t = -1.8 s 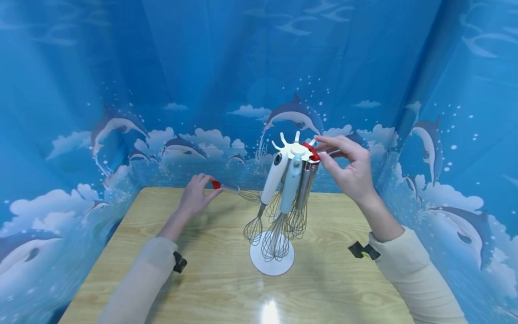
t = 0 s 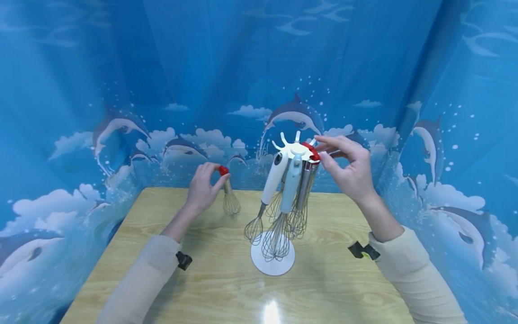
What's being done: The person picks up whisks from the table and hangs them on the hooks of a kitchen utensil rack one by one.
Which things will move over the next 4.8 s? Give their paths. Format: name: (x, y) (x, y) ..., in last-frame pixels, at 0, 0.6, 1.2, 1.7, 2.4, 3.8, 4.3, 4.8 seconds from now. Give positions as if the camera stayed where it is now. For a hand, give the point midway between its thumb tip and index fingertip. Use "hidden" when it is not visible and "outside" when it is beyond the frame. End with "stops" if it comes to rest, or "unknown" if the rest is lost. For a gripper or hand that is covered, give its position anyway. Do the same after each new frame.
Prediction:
steel whisk with red-tipped handle: (228, 190) (232, 188) (236, 187) (240, 187) (242, 183) (249, 177) stops
left hand: (226, 172) (233, 172) (240, 171) (246, 169) (250, 162) (265, 151) (270, 149) (271, 148)

